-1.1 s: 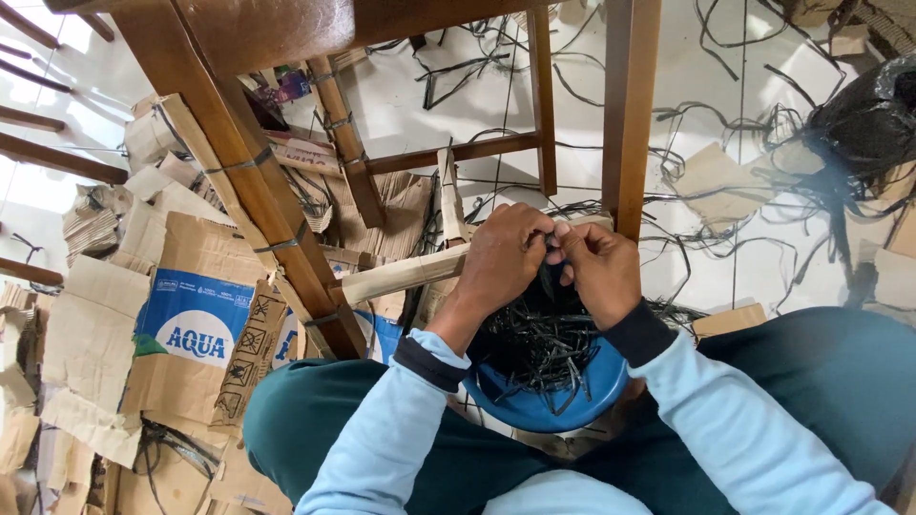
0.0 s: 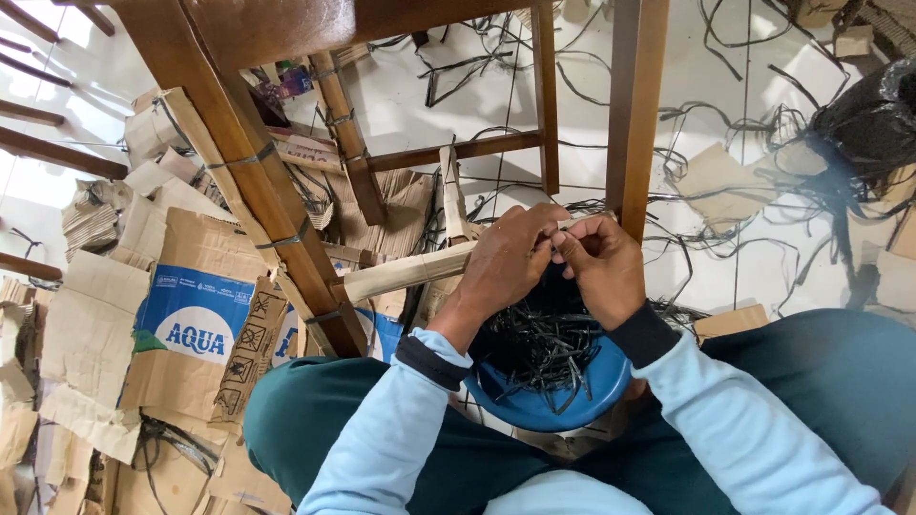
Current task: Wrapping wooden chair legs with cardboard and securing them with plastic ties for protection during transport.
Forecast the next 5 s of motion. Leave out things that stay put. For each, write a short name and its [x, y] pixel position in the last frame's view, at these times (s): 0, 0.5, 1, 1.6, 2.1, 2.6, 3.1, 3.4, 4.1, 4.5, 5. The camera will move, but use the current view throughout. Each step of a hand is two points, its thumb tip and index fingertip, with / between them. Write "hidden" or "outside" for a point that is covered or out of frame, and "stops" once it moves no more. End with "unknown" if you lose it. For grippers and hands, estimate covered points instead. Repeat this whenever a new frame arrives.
left hand: [549, 242]/[563, 213] [552, 237]/[558, 219] [542, 230]/[543, 200] [519, 217]/[520, 188] [522, 193]/[521, 194] [532, 215]/[535, 215] [551, 226]/[551, 206] [558, 231]/[566, 227] [557, 232]/[554, 238] [552, 231]/[548, 237] [537, 229]/[553, 217]
right hand: [556, 232]/[567, 236] [561, 239]/[565, 231] [563, 236]/[562, 225] [571, 241]/[574, 236] [566, 242]/[575, 244] [560, 265]/[571, 269] [556, 267]/[564, 263] [560, 244]/[569, 248] [572, 243]/[576, 241] [560, 251]/[556, 241] [561, 258]/[558, 232]

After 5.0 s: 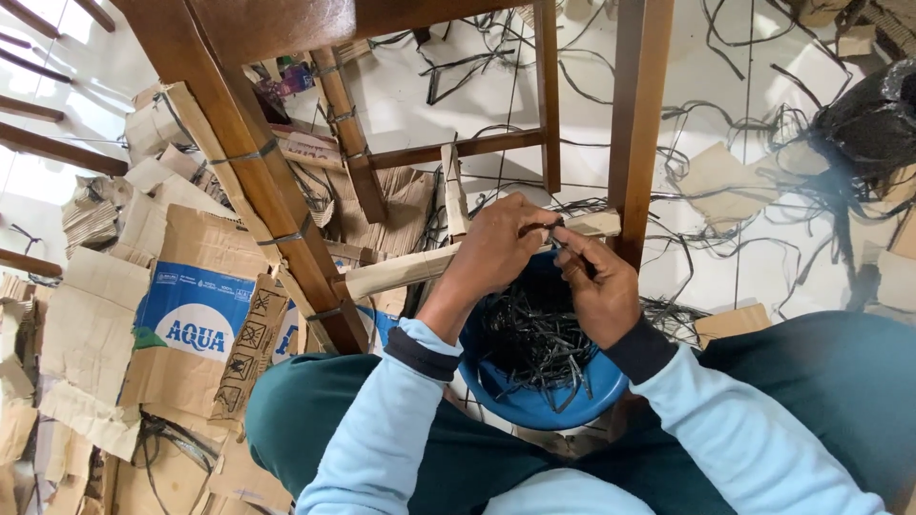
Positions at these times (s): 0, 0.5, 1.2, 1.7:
left hand: [540, 226]/[556, 214] [540, 225]/[547, 218] [541, 226]/[543, 222] [528, 214]/[531, 216]
right hand: [563, 255]/[560, 229] [557, 253]/[558, 226] [564, 216]/[558, 211] [573, 236]/[569, 246]

